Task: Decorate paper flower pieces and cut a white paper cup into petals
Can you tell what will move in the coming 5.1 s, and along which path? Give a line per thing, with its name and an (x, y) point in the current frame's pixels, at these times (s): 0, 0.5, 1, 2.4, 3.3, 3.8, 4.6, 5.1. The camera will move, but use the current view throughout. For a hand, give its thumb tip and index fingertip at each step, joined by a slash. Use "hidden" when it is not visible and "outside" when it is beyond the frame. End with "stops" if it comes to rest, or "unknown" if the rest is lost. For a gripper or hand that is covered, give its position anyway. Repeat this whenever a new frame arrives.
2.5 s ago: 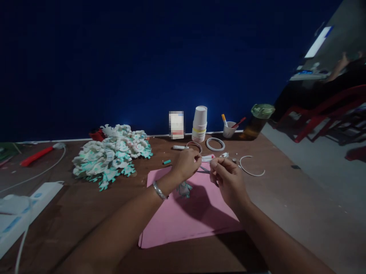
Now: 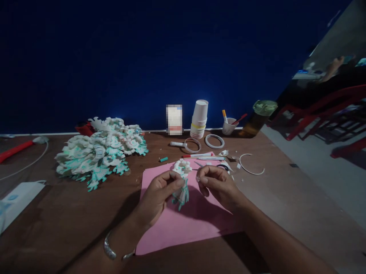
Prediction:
white paper flower with curled petals: (182, 167) (182, 167) (185, 165) (185, 166) (190, 166) (193, 166) stops
left hand: (185, 181)/(182, 185) (173, 180)/(182, 176) (180, 170)/(184, 169) (176, 171)/(180, 173) (181, 174)/(187, 172) (194, 179)/(194, 174) (189, 168)/(190, 171) (195, 173)/(195, 174)
right hand: (201, 179)/(203, 183) (200, 173)/(202, 176) (198, 172)/(200, 175) (201, 174)/(200, 179) (201, 177)/(199, 181) (201, 176)/(199, 181) (204, 169)/(204, 175) (202, 173)/(200, 178)

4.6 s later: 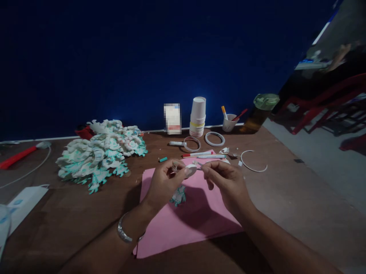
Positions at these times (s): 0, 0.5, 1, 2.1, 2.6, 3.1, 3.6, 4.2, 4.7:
thin strip of tape: (198, 169) (196, 171) (192, 174) (191, 170) (190, 173) (192, 173) hidden hidden hidden
left hand: (187, 169)/(187, 172) (192, 173)/(193, 174) (191, 175)/(193, 177) (189, 171)/(190, 171) (188, 175)/(192, 173) (187, 173)/(190, 177) (188, 173)/(187, 179) (189, 172)/(190, 175) (190, 175)/(191, 176)
right hand: (202, 169)/(202, 175) (200, 173)/(198, 179) (199, 175)/(197, 179) (200, 177)/(192, 174) (200, 177)/(191, 175) stops

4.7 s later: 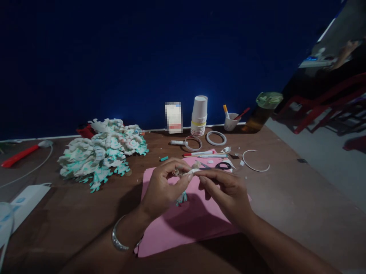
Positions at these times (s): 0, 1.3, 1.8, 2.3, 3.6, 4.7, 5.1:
white paper flower with curled petals: (190, 170) (188, 178) (194, 181) (194, 184) (190, 170) (195, 165) (191, 163)
left hand: (191, 174)/(193, 176) (185, 172)/(183, 178) (191, 178)/(193, 184) (194, 182)/(199, 181) (183, 184)/(189, 187) (194, 176)/(193, 178) (185, 167)/(183, 173)
right hand: (202, 178)/(192, 176) (205, 171)/(201, 171) (198, 178)/(198, 173) (200, 177)/(203, 182) (198, 182)/(197, 174) (203, 173)/(200, 176) (210, 172)/(196, 167)

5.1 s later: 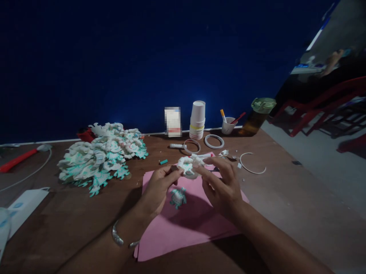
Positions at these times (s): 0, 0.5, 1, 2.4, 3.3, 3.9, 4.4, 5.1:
white paper flower with curled petals: (190, 166) (184, 175) (190, 176) (188, 176) stops
green-tipped paper leaf piece: (178, 198) (178, 198) (183, 196) (187, 196) stops
left hand: (184, 170)/(182, 176) (177, 178)/(175, 185) (183, 204)/(184, 191) (180, 192)/(180, 184) (180, 193)/(178, 185) (179, 193)/(179, 186) (183, 193)/(188, 188) (182, 193)/(186, 190)
right hand: (208, 174)/(195, 169) (187, 181)/(189, 163) (190, 177)/(191, 168) (192, 173)/(193, 172) (193, 175)/(192, 174) (192, 174)/(192, 174) stops

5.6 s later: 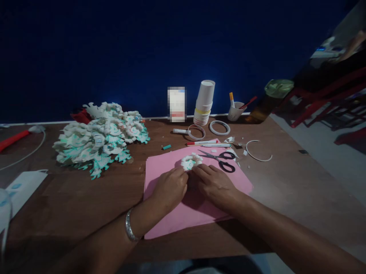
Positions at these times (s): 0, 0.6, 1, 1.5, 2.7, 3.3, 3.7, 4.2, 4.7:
green-tipped paper leaf piece: (191, 183) (190, 184) (192, 182) (191, 183) (192, 181) (191, 178) (197, 183) (199, 181) (199, 178)
left hand: (182, 180)/(184, 184) (186, 181)/(188, 176) (184, 183)/(185, 182) (186, 183)/(187, 180) (186, 181)/(185, 179) (181, 167)/(178, 154) (185, 173)/(185, 150) (186, 168)/(185, 151) (192, 168)/(188, 158)
right hand: (195, 181)/(195, 184) (200, 178)/(196, 182) (200, 174)/(194, 179) (199, 175)/(197, 181) (201, 173)/(193, 172) (210, 164)/(202, 153) (208, 168)/(199, 152) (202, 168)/(200, 151) (202, 164)/(202, 151)

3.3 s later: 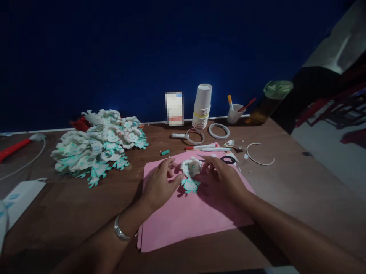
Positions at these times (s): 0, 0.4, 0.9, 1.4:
green-tipped paper leaf piece: (190, 185) (197, 190) (199, 188) (198, 185)
left hand: (180, 173)/(176, 160) (184, 180)/(184, 156) (185, 174)/(184, 156) (190, 175)/(187, 163)
right hand: (209, 170)/(201, 158) (208, 173)/(198, 157) (201, 174)/(199, 156) (201, 171)/(200, 157)

